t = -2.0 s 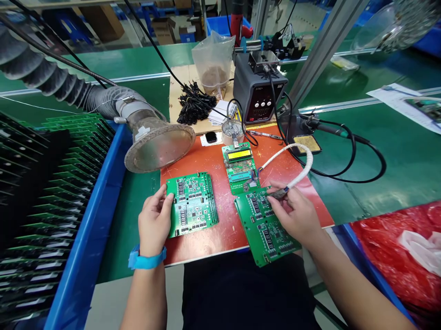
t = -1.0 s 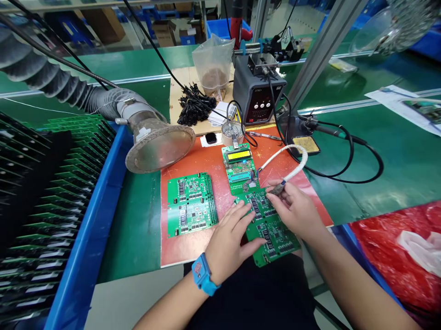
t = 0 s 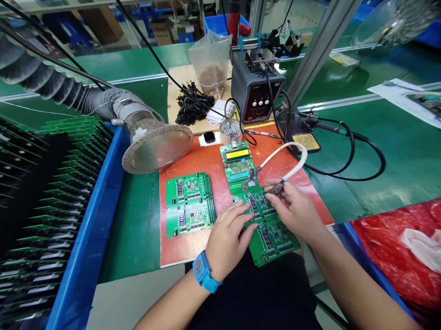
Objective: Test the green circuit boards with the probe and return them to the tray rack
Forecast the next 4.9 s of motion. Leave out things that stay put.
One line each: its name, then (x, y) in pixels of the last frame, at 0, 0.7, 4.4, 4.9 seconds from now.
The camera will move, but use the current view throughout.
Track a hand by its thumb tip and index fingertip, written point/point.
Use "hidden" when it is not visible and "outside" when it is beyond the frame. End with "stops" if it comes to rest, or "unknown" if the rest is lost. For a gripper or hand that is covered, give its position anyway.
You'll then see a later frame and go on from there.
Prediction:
test probe with white cable: (275, 189) (275, 189) hidden (293, 228)
left hand: (254, 226)/(255, 217) (253, 223)/(257, 217) (256, 220)/(235, 203) (251, 217)/(238, 197)

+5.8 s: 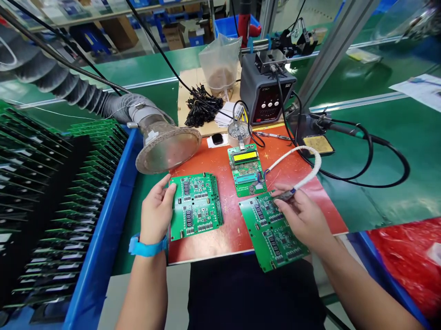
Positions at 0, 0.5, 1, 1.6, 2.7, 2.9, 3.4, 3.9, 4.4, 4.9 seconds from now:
test probe with white cable: (285, 195) (282, 198) (282, 197) (284, 197) (282, 198) (282, 197) (282, 197) (283, 198) (307, 227) (303, 233)
left hand: (177, 184)/(171, 174) (177, 183)/(170, 174) (177, 183)/(170, 174) (177, 184)/(172, 175) (261, 234)/(259, 223) (260, 231)/(262, 224) (260, 231)/(262, 225) (261, 231)/(260, 225) (259, 228)/(259, 221) (259, 228)/(258, 220)
right hand: (277, 200)/(274, 188) (276, 203)/(272, 191) (274, 202)/(271, 191) (275, 203)/(273, 194) (274, 203)/(271, 194) (274, 203)/(271, 193) (274, 203)/(271, 193) (275, 204)/(272, 192) (297, 231)/(290, 213) (296, 236)/(289, 221)

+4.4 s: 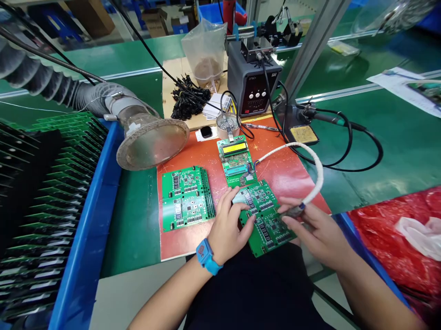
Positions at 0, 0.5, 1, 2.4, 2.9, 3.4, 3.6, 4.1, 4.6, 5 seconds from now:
test probe with white cable: (294, 211) (290, 217) (287, 214) (289, 215) (289, 215) (297, 215) (299, 193) (273, 185) (270, 188) (268, 187)
green circuit board: (263, 217) (263, 217) (263, 217) (263, 217) (263, 217) (265, 215) (239, 206) (181, 198) stops
left hand: (249, 216)/(249, 210) (250, 216)/(248, 209) (250, 215)/(247, 209) (242, 212)/(231, 189) (243, 212)/(232, 189) (246, 211)/(236, 191) (210, 199)/(197, 183) (160, 182)/(153, 174) stops
right hand: (285, 216)/(278, 200) (284, 221)/(277, 207) (280, 219)/(276, 209) (282, 219)/(277, 209) (282, 219)/(277, 208) (289, 221)/(284, 206) (288, 199)/(285, 185) (267, 190)/(263, 179) (264, 193)/(259, 180) (262, 193)/(258, 182)

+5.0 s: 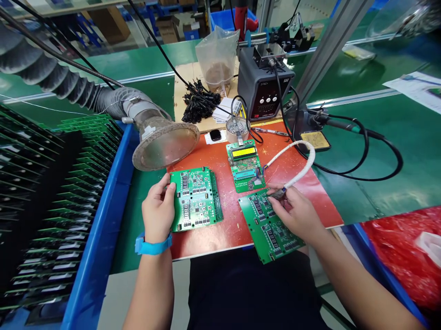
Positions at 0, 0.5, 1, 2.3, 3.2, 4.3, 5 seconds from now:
left hand: (173, 184)/(167, 175) (180, 196)/(173, 180) (259, 232)/(263, 214) stops
right hand: (271, 199)/(267, 188) (271, 199)/(268, 189) (271, 197)/(269, 193) (272, 195)/(270, 191) (278, 200)/(276, 194) (272, 199)/(270, 193) (272, 199)/(269, 193)

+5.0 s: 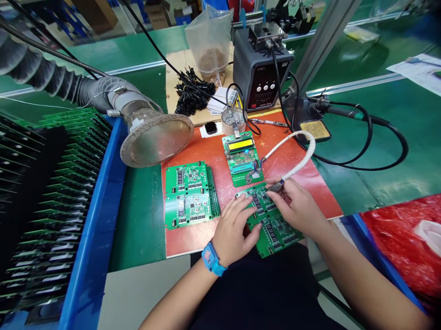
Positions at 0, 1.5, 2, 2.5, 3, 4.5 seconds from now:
test probe with white cable: (276, 186) (289, 191) (299, 219) (295, 218) stops
left hand: (257, 225)/(258, 211) (257, 226)/(259, 214) (258, 226)/(260, 215) (256, 224)/(259, 214) (254, 223)/(258, 208) (258, 223)/(252, 195)
right hand: (270, 193)/(267, 186) (281, 200)/(277, 184) (292, 224)/(286, 211) (289, 221)/(284, 214) stops

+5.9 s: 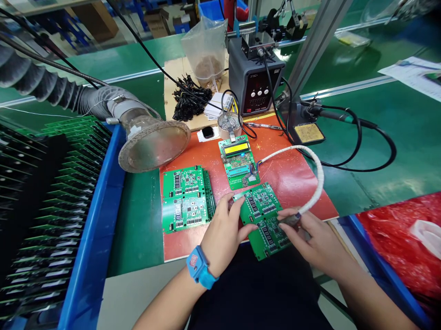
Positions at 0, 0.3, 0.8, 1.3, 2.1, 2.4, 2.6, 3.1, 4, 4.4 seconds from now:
test probe with white cable: (290, 220) (290, 220) (292, 220) (297, 196) (272, 190) stops
green circuit board: (263, 221) (263, 221) (264, 221) (223, 220) (185, 197) stops
left hand: (254, 225)/(247, 199) (254, 225)/(246, 198) (254, 226)/(249, 202) (199, 203)/(185, 192) (166, 189)/(161, 183) (166, 189)/(163, 182) (167, 189)/(162, 184) (164, 189)/(161, 185) (254, 222)/(255, 216) (256, 230)/(254, 213)
right hand: (284, 224)/(280, 216) (285, 224)/(280, 216) (286, 224)/(282, 217) (287, 202)/(286, 189) (266, 195)/(261, 181) (265, 196)/(259, 184) stops

